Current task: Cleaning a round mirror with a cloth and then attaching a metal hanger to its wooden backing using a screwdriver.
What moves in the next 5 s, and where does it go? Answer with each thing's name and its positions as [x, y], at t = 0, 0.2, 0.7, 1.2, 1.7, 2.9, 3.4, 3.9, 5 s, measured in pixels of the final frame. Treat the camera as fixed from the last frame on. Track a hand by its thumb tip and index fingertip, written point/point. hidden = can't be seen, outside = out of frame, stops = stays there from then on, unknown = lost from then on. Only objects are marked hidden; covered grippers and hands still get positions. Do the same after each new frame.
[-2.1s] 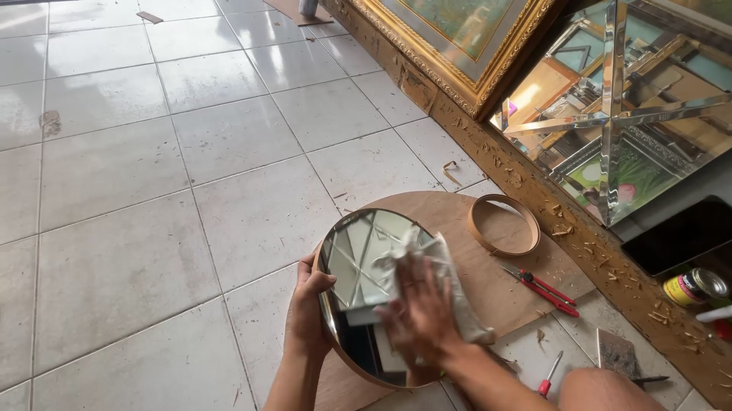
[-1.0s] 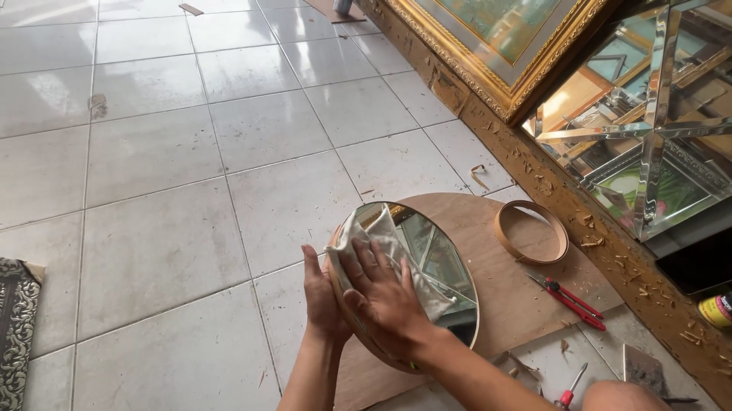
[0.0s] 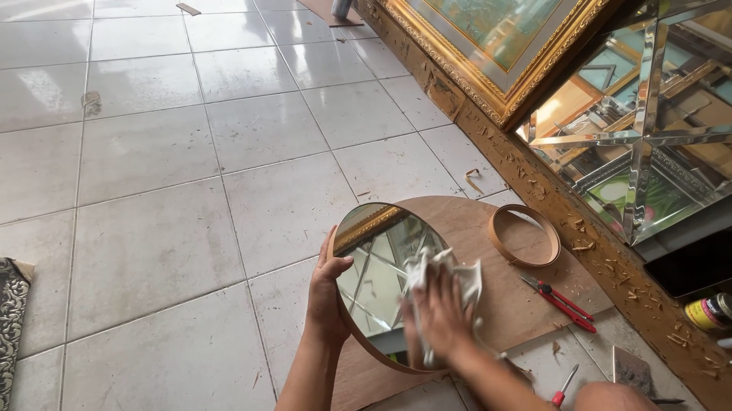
round mirror with wooden backing: [399, 287] [401, 287] [397, 289] [395, 282] [398, 285] [398, 282] [389, 279] [390, 280] [390, 272]
off-white cleaning cloth: [448, 291] [377, 261] [444, 308] [435, 245] [378, 241] [392, 290] [444, 255] [418, 241] [392, 237]
left hand: [349, 263]/[340, 225] [327, 252]/[344, 229] [343, 262]/[336, 229] [344, 261]/[329, 227] [329, 244]/[325, 227] [333, 250]/[337, 227] [327, 245]/[319, 227] [328, 249]/[330, 227] [326, 244]/[317, 224]
right hand: [405, 290]/[427, 256] [333, 286]/[340, 233] [395, 326]/[417, 284] [400, 231]/[408, 213] [326, 268]/[334, 223] [339, 327]/[345, 278] [409, 253]/[424, 235] [372, 242]/[397, 207] [344, 253]/[358, 234]

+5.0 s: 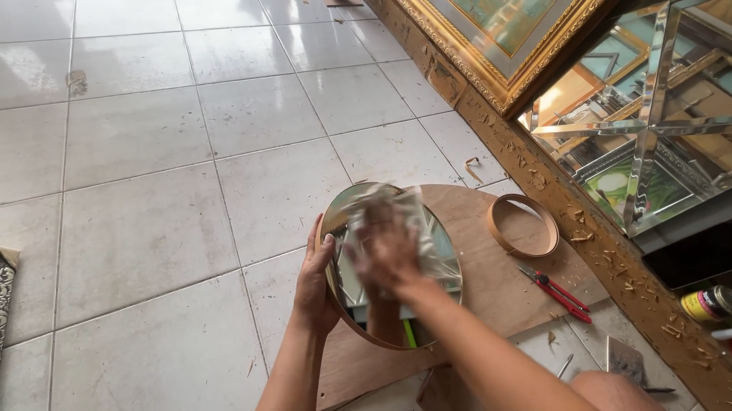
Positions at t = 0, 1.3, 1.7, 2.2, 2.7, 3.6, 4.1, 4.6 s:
round mirror with wooden backing: [391, 265] [394, 266] [362, 227] [304, 166] [312, 181] [305, 176] [307, 177] [303, 170]
off-white cleaning cloth: [393, 228] [397, 232] [487, 290] [557, 259] [558, 251] [546, 282] stops
left hand: [327, 235]/[318, 214] [326, 234]/[344, 231] [289, 227]/[310, 209] [253, 234]/[267, 228] [265, 233]/[274, 220] [250, 233]/[267, 213] [253, 233]/[270, 213] [251, 232]/[266, 222]
right hand: [344, 244]/[359, 224] [355, 239]/[355, 215] [506, 294]/[498, 298] [605, 245]/[575, 227] [595, 235]/[575, 230] [551, 263]/[567, 252] [340, 296]/[349, 291] outside/[324, 410]

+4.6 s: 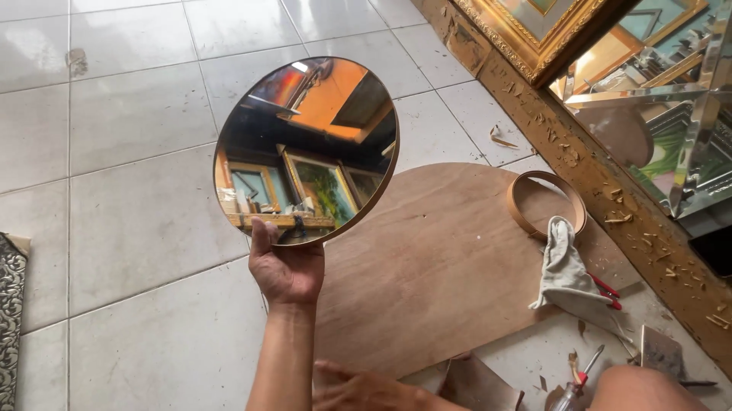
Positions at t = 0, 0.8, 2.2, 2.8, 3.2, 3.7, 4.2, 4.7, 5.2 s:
round mirror with wooden backing: [307, 152] [482, 262] [432, 236] [420, 224] [433, 210] [443, 210] [432, 210] [421, 200] [422, 199]
left hand: [254, 221]/[270, 209] [399, 288]/[405, 270] [371, 232]/[357, 236] [365, 228]/[352, 226] [385, 235]/[368, 221] [397, 239]/[375, 221] [430, 267]/[431, 260] [416, 264]/[412, 257] [416, 262]/[415, 256]
right hand: [346, 398]/[339, 395] [579, 221]/[516, 228] [513, 236]/[501, 227] [485, 250]/[479, 236] [486, 251]/[479, 243] [482, 254]/[475, 255] [482, 254]/[469, 249] [450, 271]/[448, 254] [454, 273]/[448, 254]

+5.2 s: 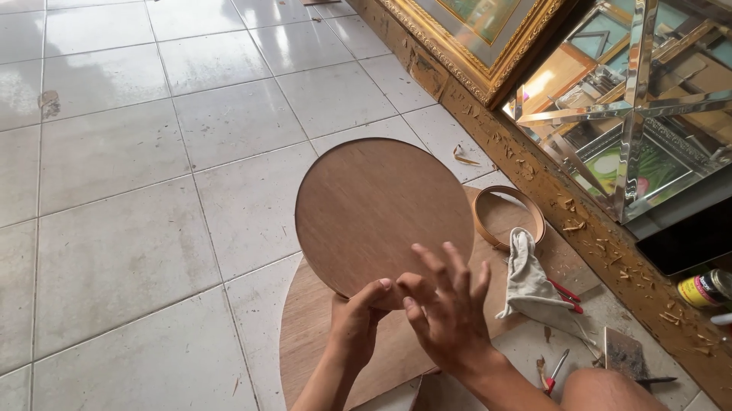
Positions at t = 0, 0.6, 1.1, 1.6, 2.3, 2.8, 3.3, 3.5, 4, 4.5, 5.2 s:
round mirror with wooden backing: [384, 224] [390, 218] [401, 226] [398, 222] [401, 229] [414, 241] [371, 204] [376, 201] [393, 213] [393, 218] [381, 207]
left hand: [380, 287]/[381, 280] [383, 285]/[377, 275] [389, 286]/[376, 274] [366, 278]/[356, 265] [357, 274]/[355, 262] [364, 279]/[364, 266] [346, 268]/[354, 256] [349, 267]/[355, 251] [355, 270]/[363, 260] [353, 270]/[355, 258] [354, 266]/[362, 257]
right hand: [415, 297]/[409, 278] [423, 277]/[424, 267] [440, 265]/[439, 264] [450, 258]/[448, 254] [480, 244]/[478, 239] [465, 246]/[488, 235] [419, 269]/[420, 260] [423, 270]/[420, 261] [451, 250]/[446, 247] [479, 243]/[477, 239] [403, 286]/[400, 285]

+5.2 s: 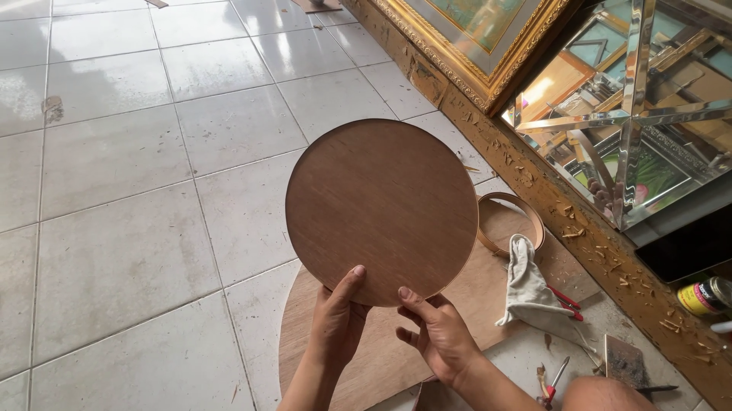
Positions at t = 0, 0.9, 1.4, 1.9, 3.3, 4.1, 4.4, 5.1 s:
round mirror with wooden backing: [382, 212] [396, 226] [395, 231] [407, 236] [348, 283] [348, 258] [397, 272] [402, 286]
left hand: [355, 272]/[363, 262] [363, 278]/[366, 265] [363, 279]/[364, 267] [368, 282]/[369, 270] [268, 311]/[321, 303] [243, 255]/[297, 247] [313, 257]/[324, 263] [336, 272]/[331, 265]
right hand: [404, 292]/[402, 291] [442, 270]/[436, 268] [433, 281]/[434, 278] [465, 260]/[460, 260] [369, 323]/[366, 277] [430, 273]/[419, 265] [468, 268]/[461, 265] [468, 269]/[464, 261]

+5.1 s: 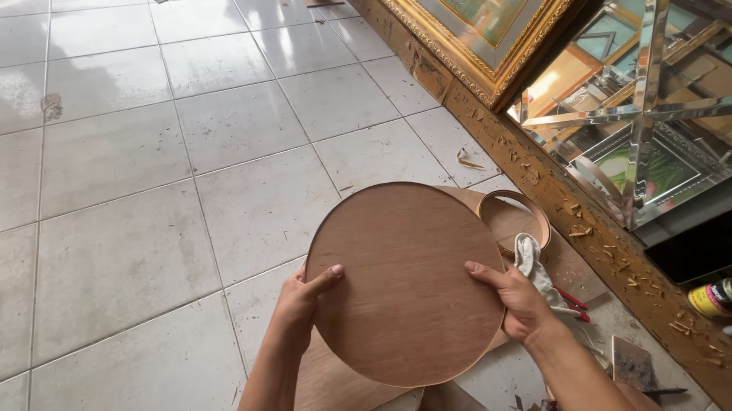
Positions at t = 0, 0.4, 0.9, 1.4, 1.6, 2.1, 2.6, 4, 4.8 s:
round mirror with wooden backing: [406, 284] [402, 243] [379, 244] [391, 259] [388, 264] [392, 268] [423, 281] [509, 380] hidden
left hand: [339, 271]/[333, 263] [352, 272]/[331, 249] [317, 260]/[313, 248] [331, 283]/[321, 261] [321, 279]/[312, 262] [322, 286]/[308, 269] [342, 296]/[332, 285] outside outside
right hand: [473, 267]/[469, 259] [461, 270]/[457, 265] [453, 269]/[449, 258] [450, 288]/[450, 275] [446, 291]/[447, 282] [454, 289]/[467, 288] [494, 299]/[496, 298] outside outside

